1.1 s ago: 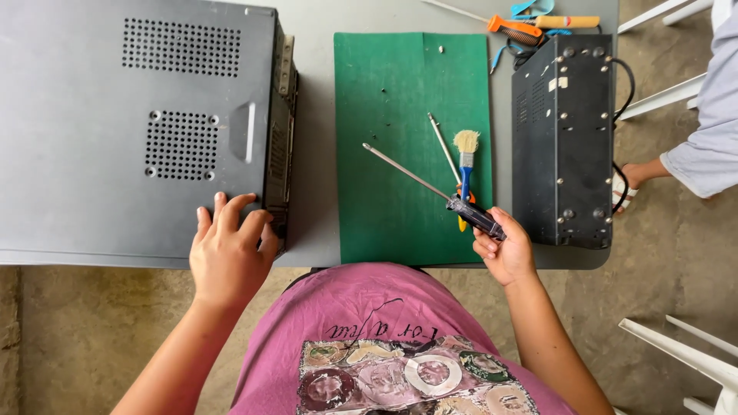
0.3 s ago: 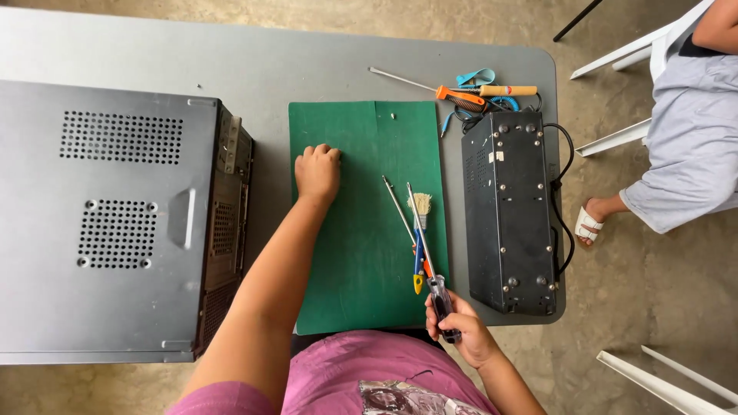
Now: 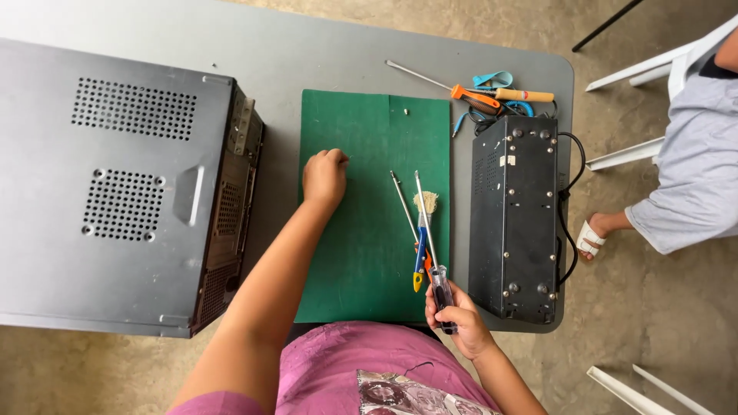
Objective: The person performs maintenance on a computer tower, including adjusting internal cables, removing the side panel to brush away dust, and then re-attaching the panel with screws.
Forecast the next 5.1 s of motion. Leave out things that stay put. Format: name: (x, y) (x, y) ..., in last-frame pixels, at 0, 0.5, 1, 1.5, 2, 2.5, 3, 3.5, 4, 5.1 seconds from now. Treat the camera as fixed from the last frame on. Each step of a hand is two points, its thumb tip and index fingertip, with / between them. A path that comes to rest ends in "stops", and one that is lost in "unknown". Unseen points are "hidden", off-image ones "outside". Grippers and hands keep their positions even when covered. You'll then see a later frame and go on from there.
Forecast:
dark gray computer tower: (115, 190) (115, 190) (115, 190) (115, 190) (115, 190) (115, 190) (115, 190) (115, 190) (78, 176) (41, 193)
long screwdriver with clear and black handle: (436, 263) (310, 250) (205, 242) (242, 283) (235, 302) (233, 301) (242, 301) (249, 299) (314, 215) (288, 223)
small dark screw: hidden hidden hidden outside (32, 268) (24, 269) (36, 279) (16, 269) (211, 135) (181, 174)
left hand: (340, 162)/(343, 164) (328, 310)/(320, 318) (240, 366)/(237, 371) (92, 280)/(122, 264) (110, 244)/(130, 233) (113, 246)/(130, 235) (130, 250)/(145, 244) (113, 245)/(136, 219) (202, 265)/(182, 209) (128, 321)/(125, 263)
right hand: (438, 315)/(429, 296) (315, 315)/(308, 297) (207, 298)/(214, 287) (247, 324)/(265, 319) (244, 343)/(263, 334) (244, 342)/(265, 332) (253, 341)/(279, 326) (259, 349)/(272, 326) (314, 260)/(328, 245) (312, 254)/(317, 235)

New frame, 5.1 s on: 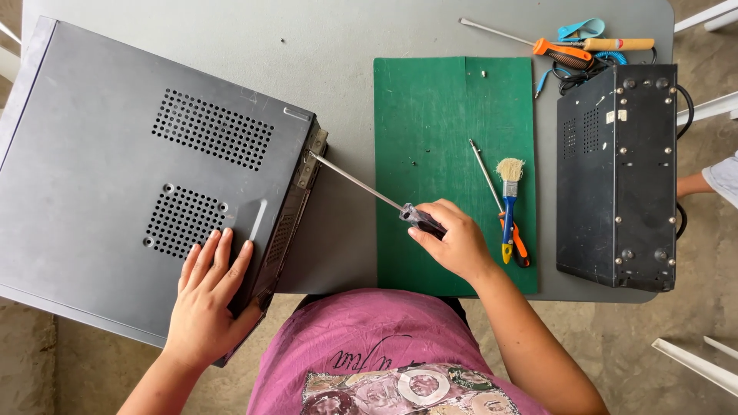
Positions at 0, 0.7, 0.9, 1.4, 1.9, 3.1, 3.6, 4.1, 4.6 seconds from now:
long screwdriver with clear and black handle: (386, 201) (385, 200) (386, 199) (388, 201) (391, 198) (399, 185) (398, 182) (399, 181) (394, 187)
right hand: (414, 231)/(416, 211) (411, 231)/(414, 210) (413, 228)/(415, 206) (424, 242)/(419, 214) (439, 218)/(434, 215) (446, 213)/(457, 197) (446, 211)/(452, 192) (446, 208)/(450, 198) (440, 217)/(439, 204)

